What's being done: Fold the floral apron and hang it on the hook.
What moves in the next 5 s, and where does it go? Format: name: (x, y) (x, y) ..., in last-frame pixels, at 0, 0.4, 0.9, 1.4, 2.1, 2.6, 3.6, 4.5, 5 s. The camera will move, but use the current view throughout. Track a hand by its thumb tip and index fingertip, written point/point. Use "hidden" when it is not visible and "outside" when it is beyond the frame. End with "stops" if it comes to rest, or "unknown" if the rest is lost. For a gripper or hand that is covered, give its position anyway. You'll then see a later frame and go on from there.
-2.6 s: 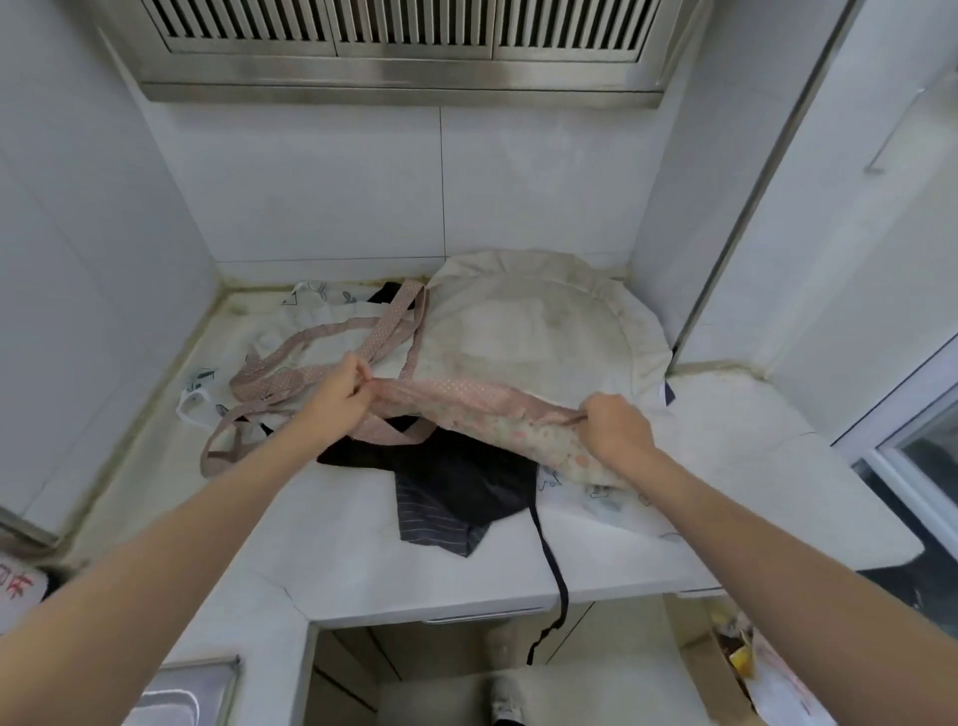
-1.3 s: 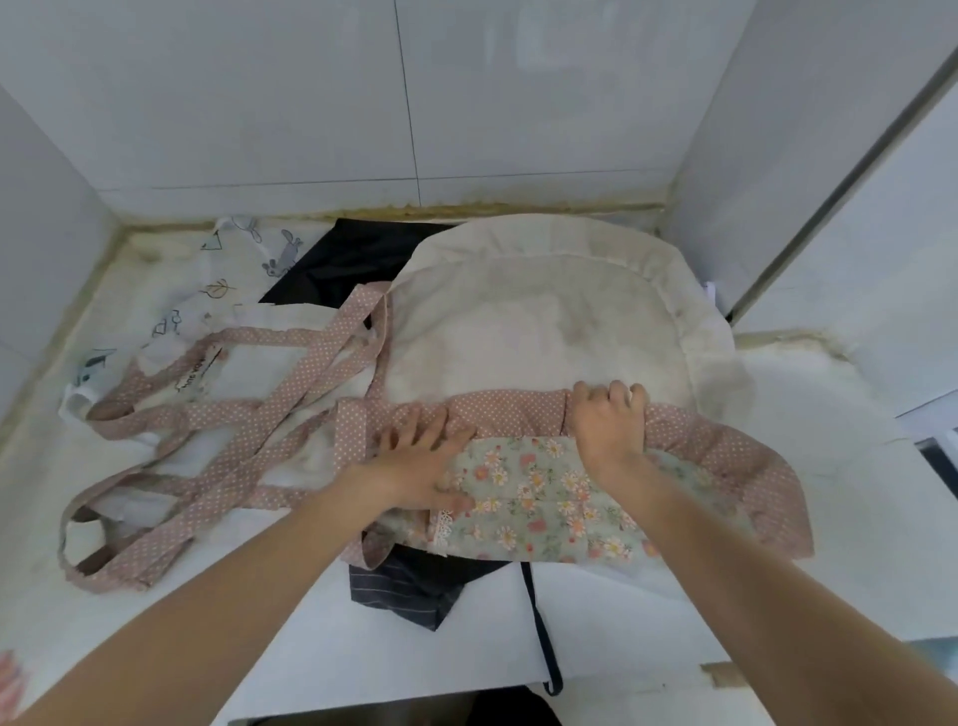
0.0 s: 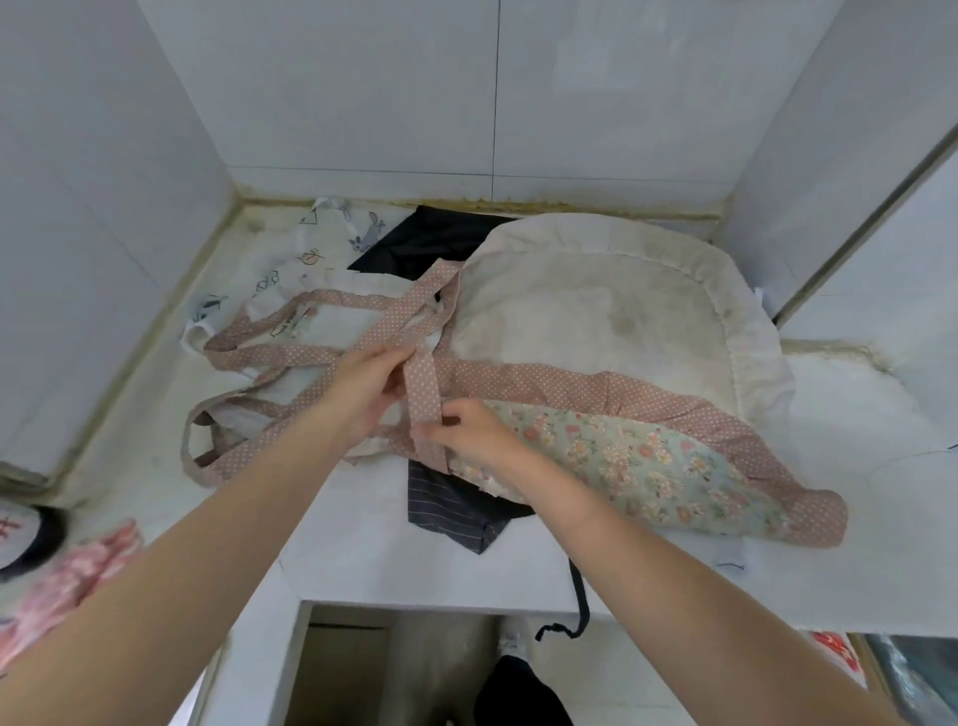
floral apron with pink dotted trim: (516, 382) (518, 379) (518, 384) (524, 379) (530, 379) (523, 381) (512, 376) (501, 391) (502, 411)
left hand: (412, 348)/(415, 353) (428, 451)/(398, 439) (408, 418)/(404, 419) (467, 376)/(460, 344) (468, 360)/(461, 364) (463, 353)/(448, 362) (513, 247)/(504, 213) (446, 332)/(460, 300) (486, 369)/(478, 366)
right hand: (413, 426)/(423, 442) (496, 291)/(514, 307) (577, 516)/(572, 434) (671, 422)/(651, 386) (665, 381)/(686, 388) (670, 368)/(682, 391) (629, 289)/(627, 285) (649, 363)/(635, 348) (640, 424)/(632, 430)

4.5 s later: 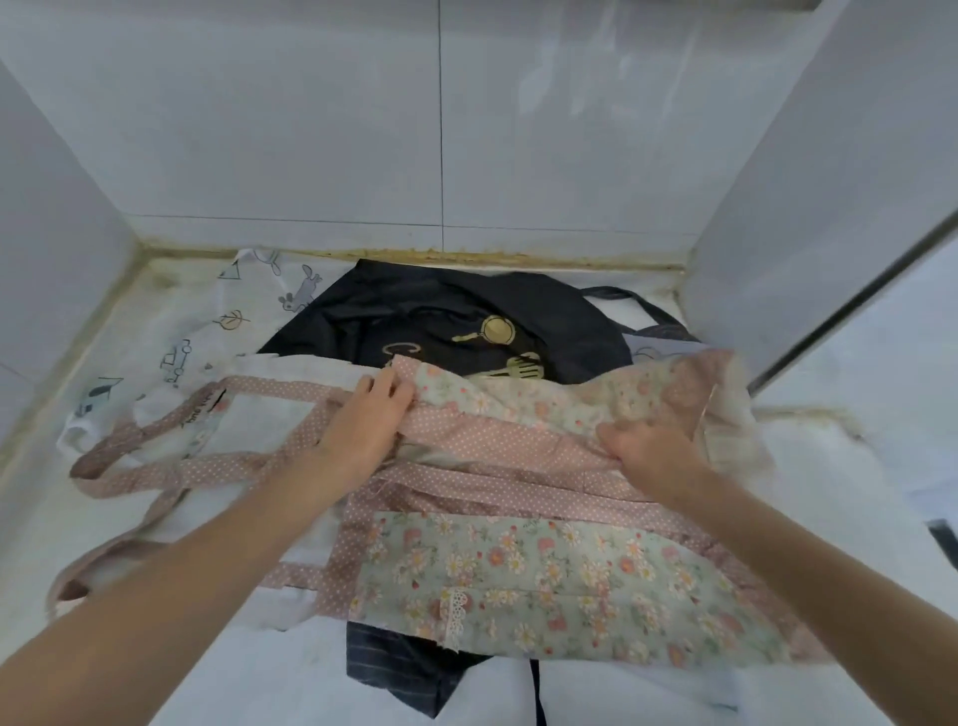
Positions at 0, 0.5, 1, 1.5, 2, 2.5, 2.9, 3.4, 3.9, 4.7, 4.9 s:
floral apron with pink dotted trim: (457, 494) (459, 518) (470, 510) (463, 507) (469, 511) (471, 519) (472, 520) (461, 517) (474, 515) stops
left hand: (391, 424)/(407, 384) (437, 474)/(429, 470) (473, 419)/(476, 412) (441, 408)/(445, 395) (550, 403)/(533, 388) (547, 432)/(557, 382) (533, 478)/(537, 461) (527, 428)/(541, 397) (557, 480)/(553, 405) (511, 405)/(507, 396) (485, 398)/(484, 400)
right hand: (622, 453)/(606, 435) (615, 521)/(605, 528) (651, 442)/(708, 441) (777, 400)/(756, 398) (686, 360)/(642, 386) (674, 373)/(716, 392) (677, 376)/(677, 344) (703, 445)/(708, 423) (623, 495)/(647, 402) (748, 410)/(752, 414) (804, 411)/(801, 413)

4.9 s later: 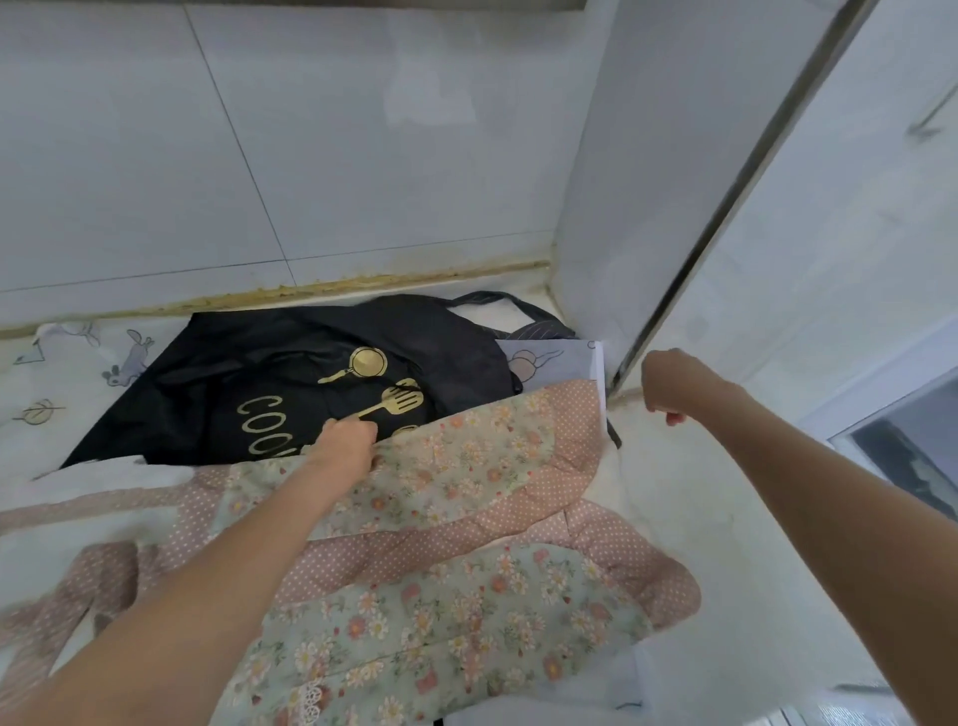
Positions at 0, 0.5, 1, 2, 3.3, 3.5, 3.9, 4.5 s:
floral apron with pink dotted trim: (352, 576) (354, 572) (317, 563) (259, 642) (347, 573) (354, 568) (347, 571) (315, 595)
left hand: (359, 439)/(363, 439) (261, 450)/(267, 444) (185, 475)/(188, 468) (184, 529)/(215, 504) (245, 534)/(284, 497) (283, 545)/(321, 508) (272, 529)/(270, 518) (135, 644)/(112, 654)
right hand: (660, 391)/(655, 396) (487, 430)/(478, 430) (350, 439)/(349, 417) (95, 473)/(86, 486) (593, 453)/(600, 444) (515, 504)/(498, 470) (461, 475)/(451, 445) (232, 647)/(217, 556)

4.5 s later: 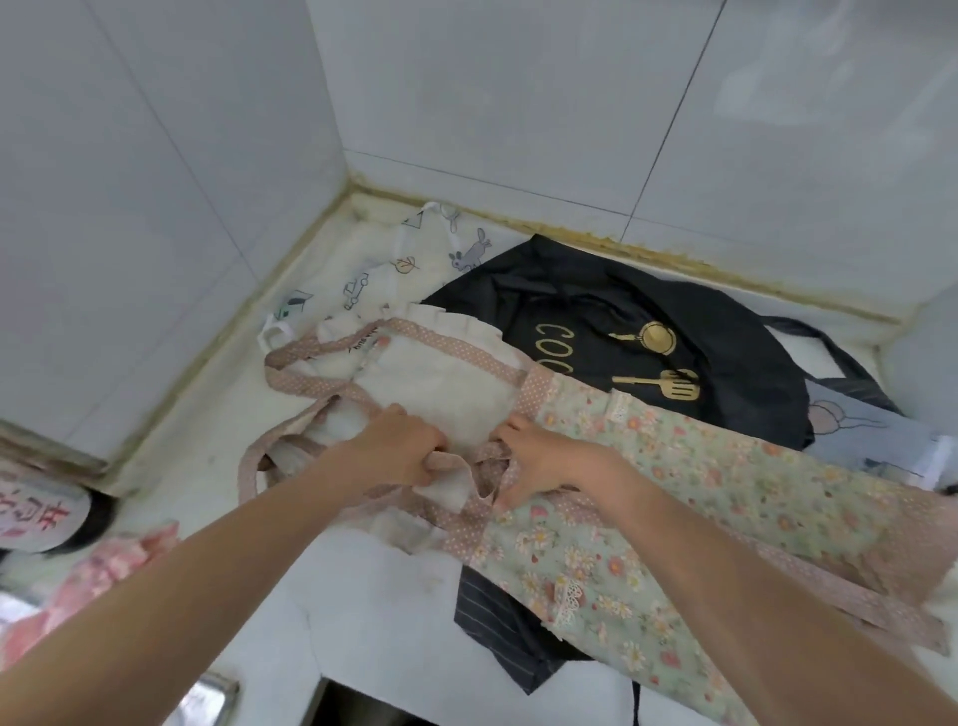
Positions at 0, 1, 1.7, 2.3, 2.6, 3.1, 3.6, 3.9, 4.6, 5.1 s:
floral apron with pink dotted trim: (561, 509) (566, 502) (585, 503) (581, 501) (588, 497) (597, 561) (577, 554) (569, 553) (548, 540) (548, 539)
left hand: (431, 463)/(422, 461) (525, 473)/(545, 454) (534, 454)/(532, 453) (572, 390)/(580, 366) (577, 366)/(577, 363) (510, 532)/(528, 526) (513, 562)/(534, 517) (494, 569)/(508, 545) (646, 636)/(659, 533) (644, 642)/(656, 536)
right hand: (491, 507)/(488, 432) (569, 500)/(571, 464) (791, 596)/(830, 575) (767, 477)/(773, 434) (810, 461)/(802, 452) (869, 652)/(863, 660) (841, 694)/(827, 625) (815, 716)/(799, 644) (776, 674)/(779, 671) (759, 691)/(833, 593)

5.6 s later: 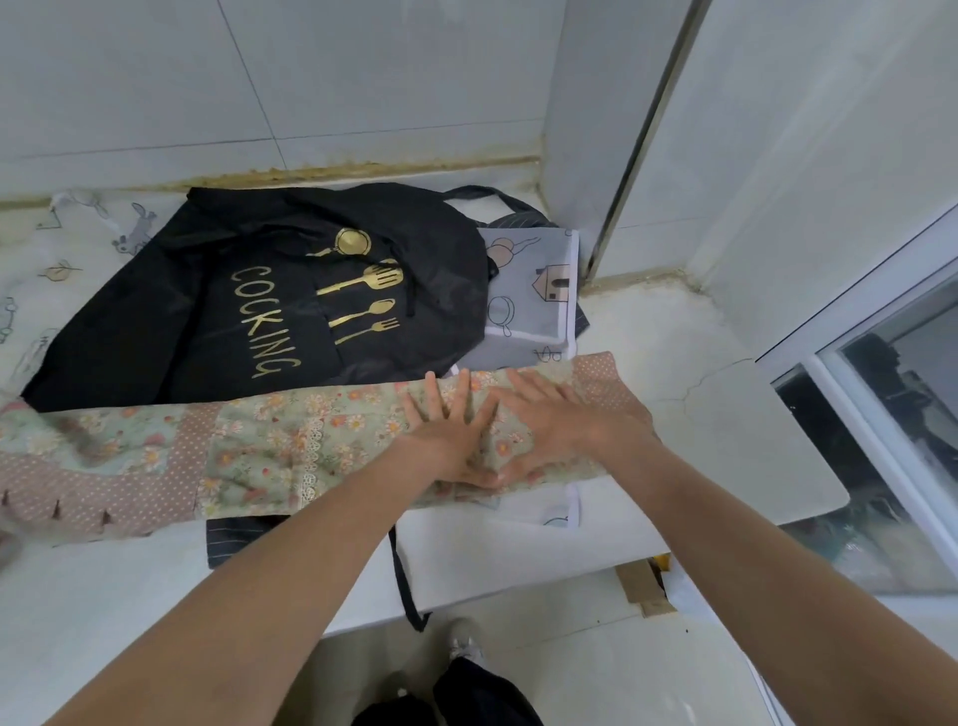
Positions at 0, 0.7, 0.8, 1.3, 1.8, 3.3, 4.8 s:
floral apron with pink dotted trim: (307, 449) (312, 443) (284, 449) (270, 456) (267, 453) (231, 346) (214, 391)
left hand: (500, 483)/(492, 391) (350, 425)/(338, 363) (272, 434)/(257, 378) outside outside (197, 353)/(210, 369) (365, 561)/(335, 505)
right hand: (501, 481)/(491, 376) (342, 442)/(338, 389) (285, 463)/(284, 415) (119, 465)/(137, 413) (149, 452)/(177, 390) (226, 424)/(246, 384) (403, 444)/(386, 446)

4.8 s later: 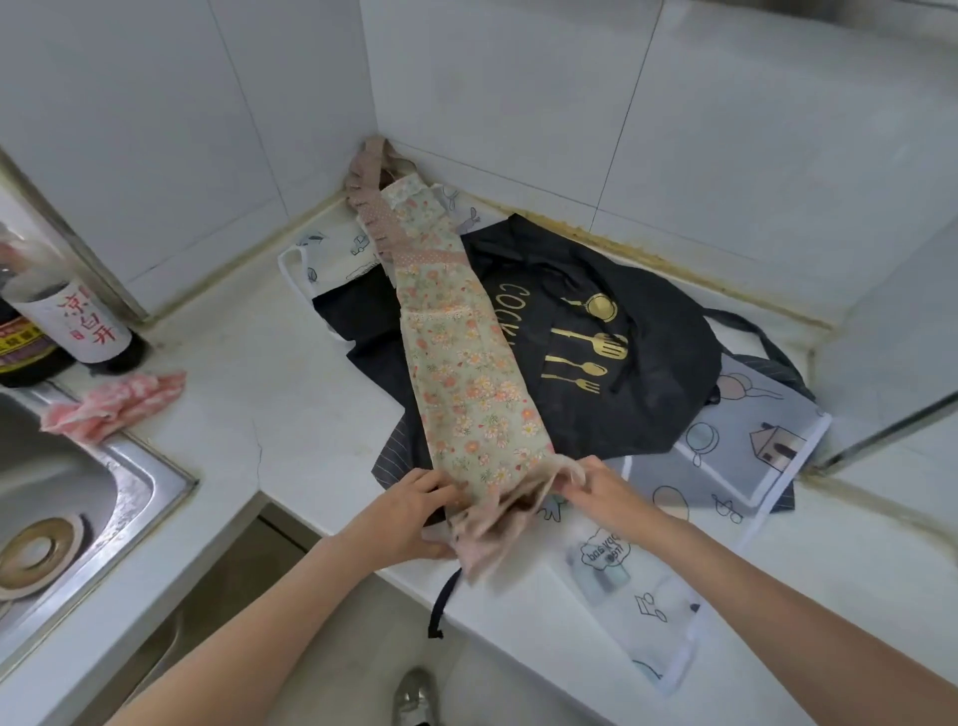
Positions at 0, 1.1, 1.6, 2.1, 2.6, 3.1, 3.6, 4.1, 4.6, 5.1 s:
floral apron with pink dotted trim: (457, 359) (441, 339) (445, 348) (443, 328) (427, 323) (427, 321) (423, 315) (421, 316) (421, 290) (426, 291)
left hand: (472, 558)/(471, 497) (498, 524)/(500, 476) (434, 520)/(447, 461) (434, 449)/(439, 433) (412, 415)/(399, 425) (410, 409)/(393, 409) (449, 464)/(452, 392) (406, 428)/(415, 386) (401, 359)/(399, 367) (414, 338)/(390, 307)
right hand: (551, 491)/(536, 483) (526, 427)/(532, 464) (543, 488)/(512, 425) (529, 457)/(517, 428) (506, 393)/(504, 418) (506, 410)/(503, 413) (499, 408)/(489, 360) (496, 425)/(468, 383) (465, 336)/(484, 356) (469, 318)/(484, 341)

